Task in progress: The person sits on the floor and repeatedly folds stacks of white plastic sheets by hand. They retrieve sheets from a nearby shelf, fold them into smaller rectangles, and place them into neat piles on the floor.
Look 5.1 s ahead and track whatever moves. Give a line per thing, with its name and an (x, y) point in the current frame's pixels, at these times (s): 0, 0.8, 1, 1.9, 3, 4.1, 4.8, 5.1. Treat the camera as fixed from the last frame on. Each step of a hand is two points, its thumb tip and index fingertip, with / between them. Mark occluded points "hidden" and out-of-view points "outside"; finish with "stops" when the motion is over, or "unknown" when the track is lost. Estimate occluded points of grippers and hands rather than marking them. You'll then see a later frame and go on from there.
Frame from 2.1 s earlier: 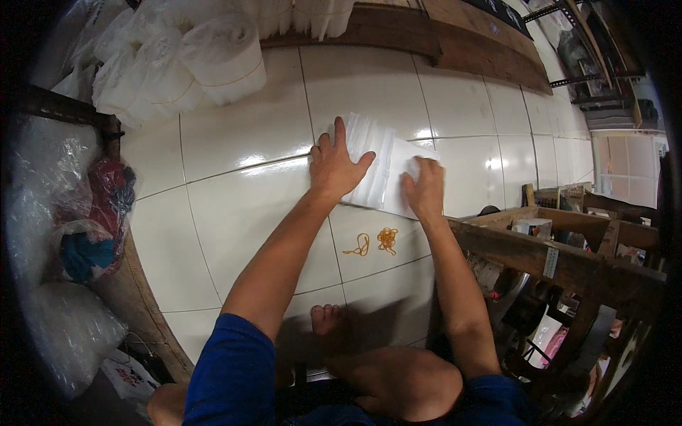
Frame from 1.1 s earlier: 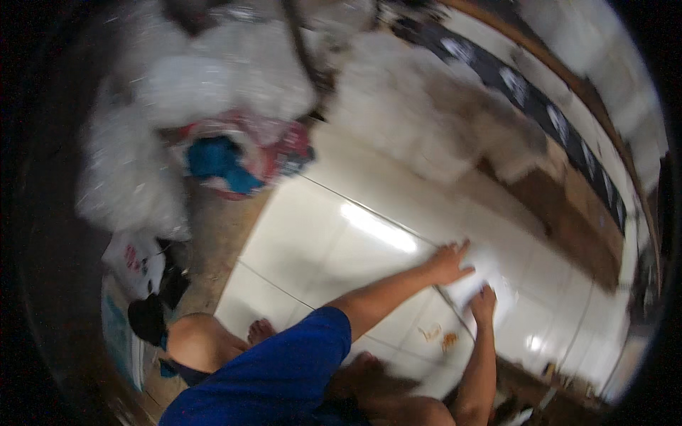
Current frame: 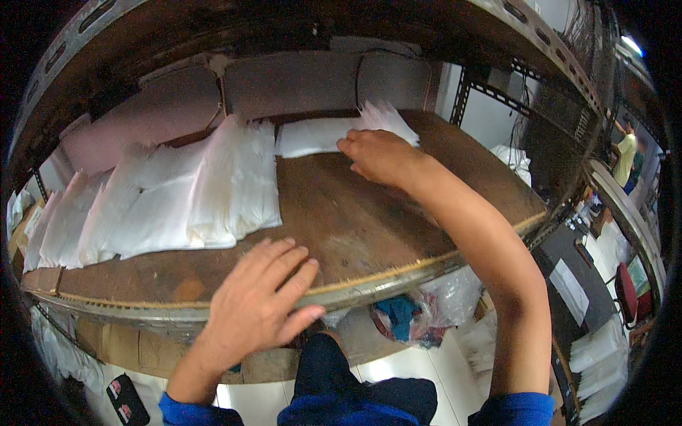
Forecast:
stack of white plastic sheets: (343, 133) (332, 127) (341, 129) (534, 304) (454, 385) (413, 423) (414, 420) (421, 420)
left hand: (312, 309)/(302, 263) (307, 334)/(301, 287) (309, 328)/(302, 280) (469, 347)/(475, 279) (440, 392)/(442, 387) (405, 410)/(415, 407) (408, 410)/(416, 407) (411, 411)/(418, 407)
right hand: (353, 164)/(344, 150) (338, 142)/(330, 139) (344, 142)/(341, 139) (565, 331)/(569, 304) (446, 408)/(459, 390) outside outside outside

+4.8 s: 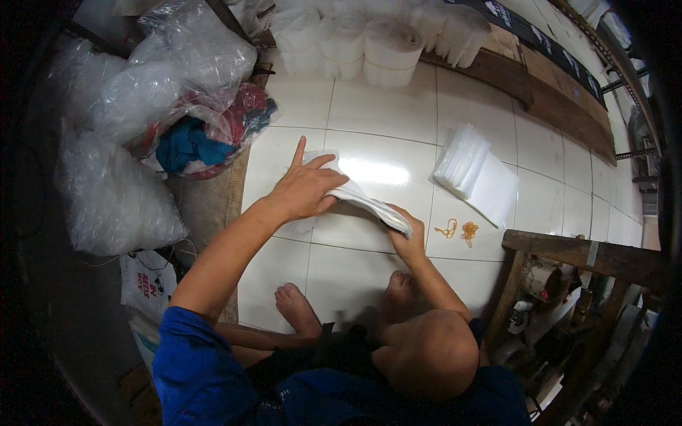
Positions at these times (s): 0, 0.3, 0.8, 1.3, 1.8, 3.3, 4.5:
stack of white plastic sheets: (357, 200) (361, 195) (429, 161) (412, 196) (448, 192) (404, 218) (373, 212)
left hand: (333, 199)/(337, 186) (335, 197)/(338, 182) (353, 165)/(342, 128) (329, 159)/(337, 133) (405, 219)/(406, 171) (383, 225)/(393, 189) (346, 207)/(347, 188)
right hand: (384, 227)/(384, 205) (398, 217)/(394, 197) (476, 162)/(458, 138) (485, 182)/(472, 162) (545, 167)/(520, 130) (473, 218)/(449, 193) (401, 238)/(406, 211)

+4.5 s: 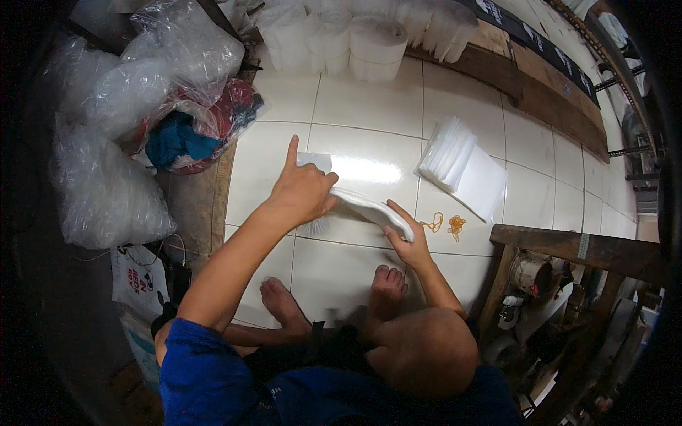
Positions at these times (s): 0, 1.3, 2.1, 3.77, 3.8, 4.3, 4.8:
stack of white plastic sheets: (357, 206) (350, 191) (351, 187) (376, 194) (375, 193) (391, 175) (399, 177)
left hand: (329, 200)/(330, 181) (312, 193)/(309, 185) (316, 187)/(311, 175) (334, 195)/(350, 166) (334, 195)/(349, 165) (367, 203)/(370, 150) (378, 202)/(381, 148)
right hand: (385, 232)/(390, 204) (388, 205)/(393, 182) (375, 210)/(377, 197) (443, 195)/(434, 178) (447, 194)/(437, 175) (488, 179)/(480, 148) (490, 186)/(480, 151)

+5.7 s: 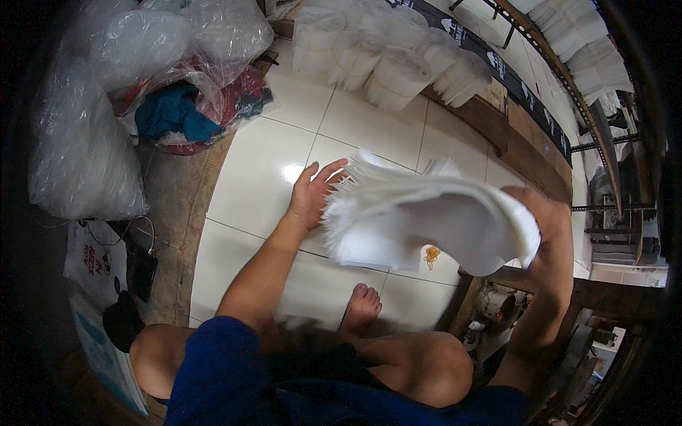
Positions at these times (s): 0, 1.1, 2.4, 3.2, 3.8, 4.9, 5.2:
stack of white plastic sheets: (421, 216) (372, 141) (368, 147) stops
left hand: (323, 167)/(349, 164) (343, 133)/(315, 113) (373, 171)/(376, 161) unknown
right hand: (494, 228)/(497, 199) (399, 146)/(400, 152) (382, 171)/(383, 151) unknown

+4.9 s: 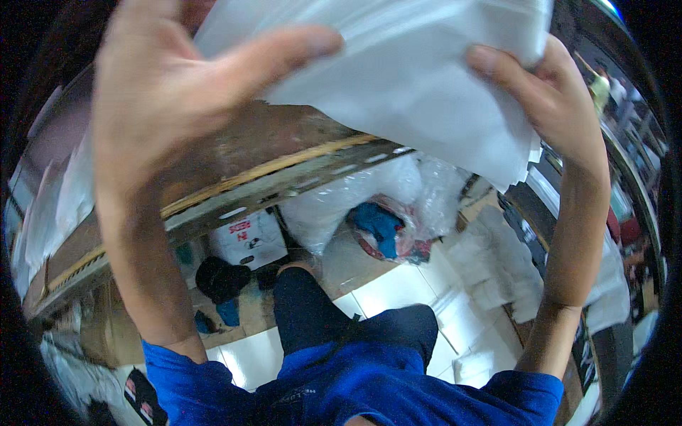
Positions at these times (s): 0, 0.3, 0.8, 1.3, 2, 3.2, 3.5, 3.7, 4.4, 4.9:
stack of white plastic sheets: (410, 75) (502, 205) (465, 273) (429, 296) (422, 346) (418, 346) (416, 344) (416, 343) stops
left hand: (373, 76)/outside (491, 206)/(468, 122) (447, 266)/(450, 261) (431, 287)/(434, 283) (415, 334)/(418, 327) (403, 330)/(415, 326) (406, 329)/(420, 321) (404, 329)/(408, 323) (410, 327)/(426, 324) (409, 325)/(415, 323)
right hand: (471, 63)/(463, 57) (551, 188)/(542, 181) (501, 286)/(533, 250) (450, 301)/(453, 287) (426, 370)/(430, 362) (415, 366)/(422, 359) (416, 365)/(425, 358) (416, 366)/(423, 359) (428, 355)/(439, 336) (430, 361)/(436, 349)

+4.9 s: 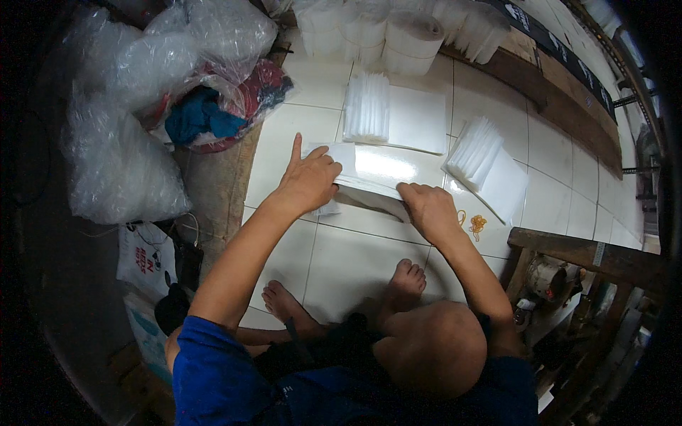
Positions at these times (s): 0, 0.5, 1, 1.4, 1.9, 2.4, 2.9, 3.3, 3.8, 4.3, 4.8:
stack of white plastic sheets: (362, 191) (370, 189) (371, 206) (390, 175) (471, 155) (440, 191) (398, 237) (379, 170) (378, 189) (371, 211) (375, 215)
left hand: (329, 184)/(335, 173) (332, 181)/(336, 174) (339, 202)/(344, 182) (353, 207)/(345, 148) (430, 212)/(401, 137) (419, 225)/(388, 136) (374, 245)/(337, 116) (379, 216)/(334, 100) (328, 186)/(342, 176) (339, 200)/(347, 182) (340, 198)/(343, 197)
right hand: (407, 202)/(399, 180) (404, 207)/(405, 195) (401, 224)/(403, 212) (449, 191)/(446, 170) (566, 148)/(559, 119) (519, 177)/(506, 147) (444, 208)/(421, 193) (468, 179)/(438, 160) (432, 206)/(430, 186) (398, 231)/(402, 213) (405, 233)/(407, 219)

